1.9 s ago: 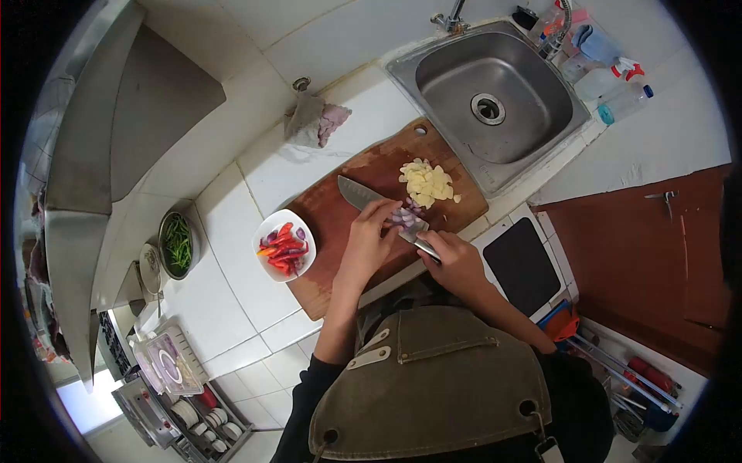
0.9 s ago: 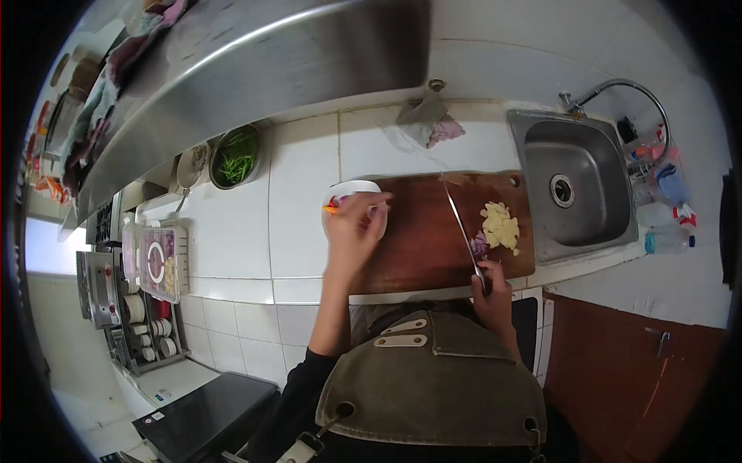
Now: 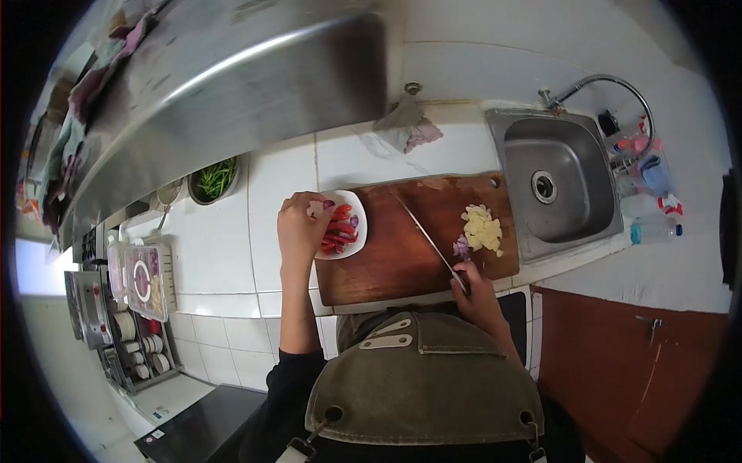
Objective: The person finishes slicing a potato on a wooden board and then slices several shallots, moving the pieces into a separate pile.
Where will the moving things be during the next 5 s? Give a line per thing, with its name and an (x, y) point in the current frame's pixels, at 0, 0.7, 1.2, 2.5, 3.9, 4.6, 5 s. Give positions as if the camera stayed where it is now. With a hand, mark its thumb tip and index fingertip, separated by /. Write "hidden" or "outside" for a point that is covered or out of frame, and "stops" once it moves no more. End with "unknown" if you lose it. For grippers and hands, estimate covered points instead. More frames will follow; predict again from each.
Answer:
chef's knife: (432, 243) (455, 243) (453, 249) (446, 243) (446, 245) (438, 235) (444, 242)
small peeled shallot: (325, 207) (439, 257) (445, 255) (442, 252) stops
left hand: (328, 208)/(320, 200) (440, 258)/(441, 250) stops

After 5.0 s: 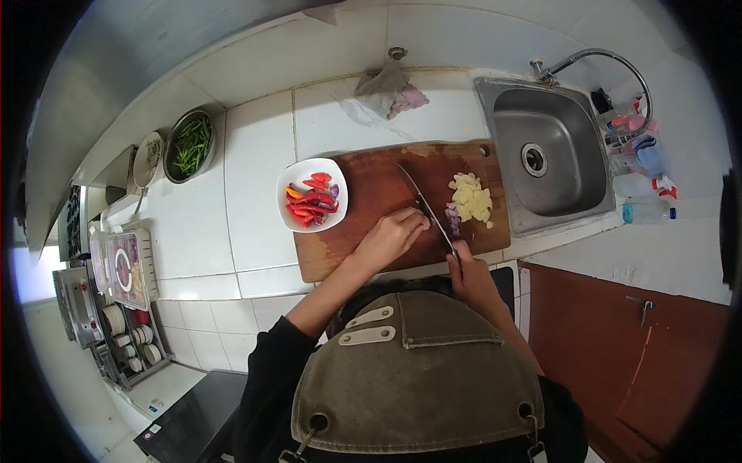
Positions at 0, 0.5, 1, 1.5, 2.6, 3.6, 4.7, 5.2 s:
left hand: (424, 228)/(424, 223) (424, 228)/(424, 223) (423, 228)/(423, 224) (422, 228)/(423, 223) (419, 229)/(421, 225) (418, 228)/(420, 224) (438, 230)/(442, 213) (439, 236)/(445, 203)
right hand: (448, 258)/(451, 251) (448, 255)/(452, 248) (447, 257)/(450, 248) (447, 259)/(451, 251) (448, 255)/(449, 248) (447, 254)/(449, 246) (451, 249)/(467, 229) (448, 254)/(464, 230)

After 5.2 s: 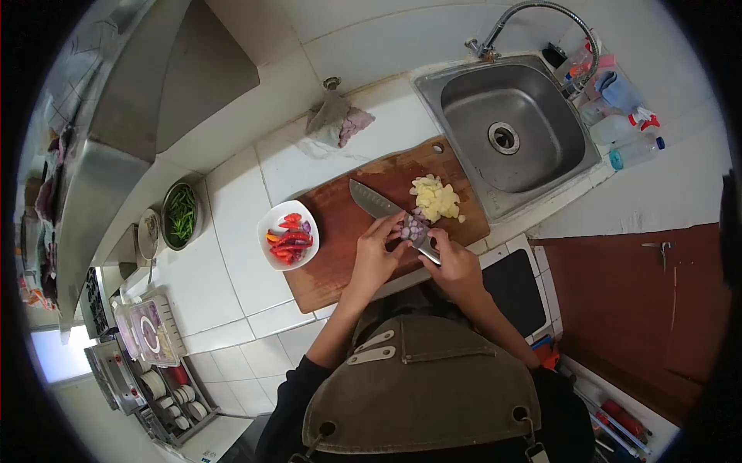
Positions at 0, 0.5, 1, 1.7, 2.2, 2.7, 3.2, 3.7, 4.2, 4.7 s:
chef's knife: (394, 215) (377, 214) (403, 235) (394, 240) (401, 234) (404, 236) (405, 236) (405, 247) (401, 256) (399, 261)
left hand: (408, 243)/(405, 211) (404, 228)/(400, 200) (407, 208)/(404, 186) (340, 215)/(331, 203) (299, 265)/(288, 259) (303, 254)/(292, 248) (289, 258)/(287, 246) (369, 257)/(361, 252) stops
right hand: (423, 258)/(431, 232) (420, 253)/(422, 227) (425, 261)/(430, 236) (429, 264)/(434, 253) (435, 262)/(441, 257) (435, 262)/(442, 256) (437, 264)/(442, 256) (442, 276)/(441, 265) (441, 284)/(437, 271) (439, 286)/(434, 275)

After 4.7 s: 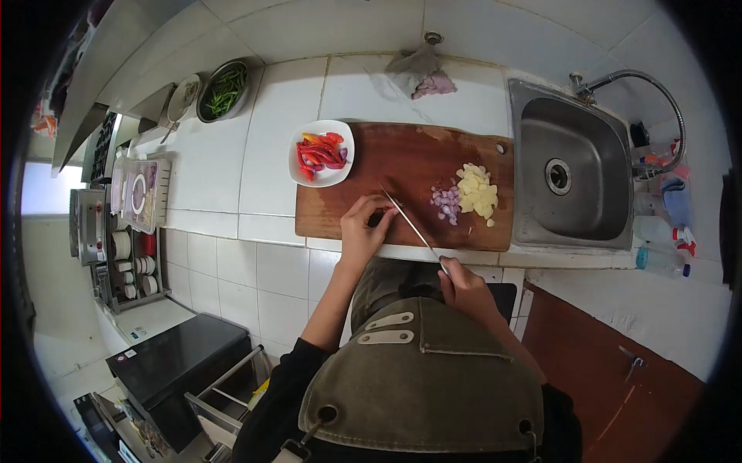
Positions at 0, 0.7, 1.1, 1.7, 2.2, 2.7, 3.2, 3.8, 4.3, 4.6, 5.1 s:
chef's knife: (416, 230) (407, 221) (442, 221) (417, 230) (417, 232) (435, 216) (445, 216) (439, 212) (445, 223) (438, 222) (449, 230)
small peeled shallot: hidden hidden (393, 205) (390, 207) (389, 205) hidden hidden (378, 192) stops
left hand: (394, 210)/(390, 203) (389, 210)/(387, 202) (397, 211)/(393, 191) (395, 212)/(390, 203) (395, 210)/(385, 199) (391, 206)/(386, 188) (395, 192)/(391, 179) (359, 245)/(361, 240) (346, 227)/(348, 219) (385, 284)/(388, 266) (409, 215)/(405, 206)
right hand: (440, 274)/(441, 261) (430, 261)/(434, 250) (454, 261)/(460, 251) (438, 273)/(444, 265) (439, 275)/(443, 266) (452, 266)/(458, 259) (460, 267)/(464, 262) (459, 261)/(460, 255) (460, 269)/(461, 264) (454, 263)/(456, 257) (464, 270)/(466, 263)

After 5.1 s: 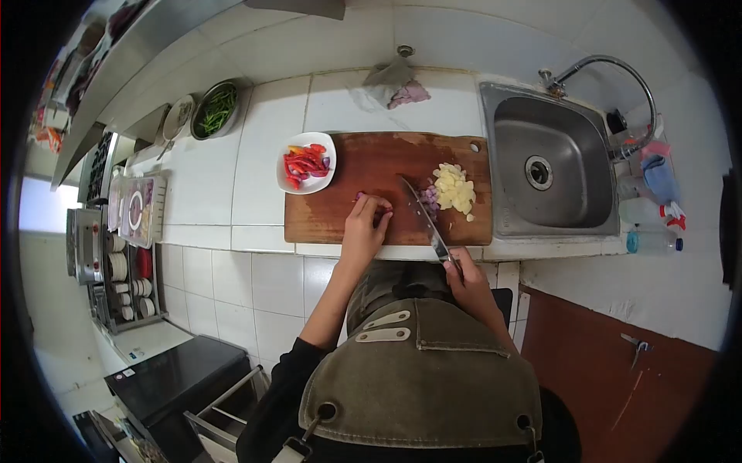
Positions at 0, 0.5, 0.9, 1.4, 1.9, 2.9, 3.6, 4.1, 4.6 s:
chef's knife: (429, 226) (434, 221) (428, 220) (432, 228) (431, 224) (422, 212) (429, 224) (427, 222) (418, 209)
small peeled shallot: (387, 212) (406, 217) (412, 211) stops
left hand: (390, 215)/(386, 207) (403, 219)/(405, 212) (409, 213)/(411, 207) stops
right hand: (447, 263)/(449, 256) (448, 261)/(451, 249) (446, 263)/(449, 249) (450, 271)/(454, 262) (448, 267)/(452, 264) (438, 254)/(442, 248) (445, 266)/(449, 259) (445, 266)/(448, 257) (434, 248)/(438, 244)

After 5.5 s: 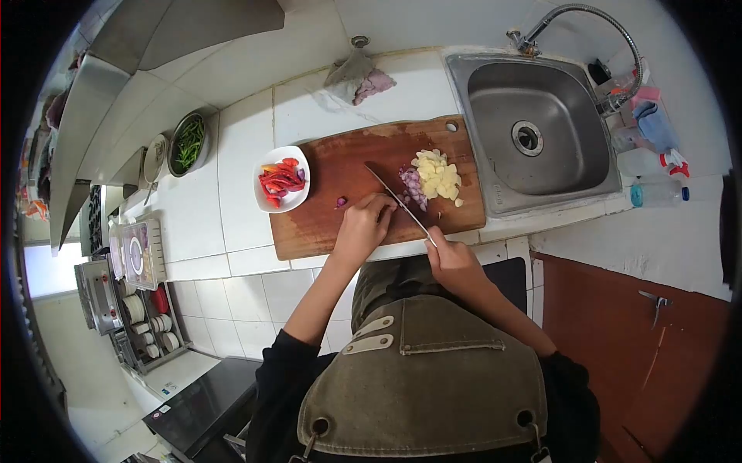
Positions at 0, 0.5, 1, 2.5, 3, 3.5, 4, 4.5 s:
left hand: (389, 209)/(390, 204) (389, 209)/(390, 205) (389, 211)/(389, 206) (388, 212)/(388, 207) (388, 216)/(388, 212) (384, 214)/(385, 208) (343, 204)/(342, 194) (407, 213)/(399, 193)
right hand: (427, 246)/(431, 239) (429, 247)/(430, 238) (440, 257)/(441, 249) (427, 247)/(429, 240) (430, 252)/(432, 246) (425, 237)/(427, 230) (429, 241)/(432, 233) (446, 243)/(451, 217)

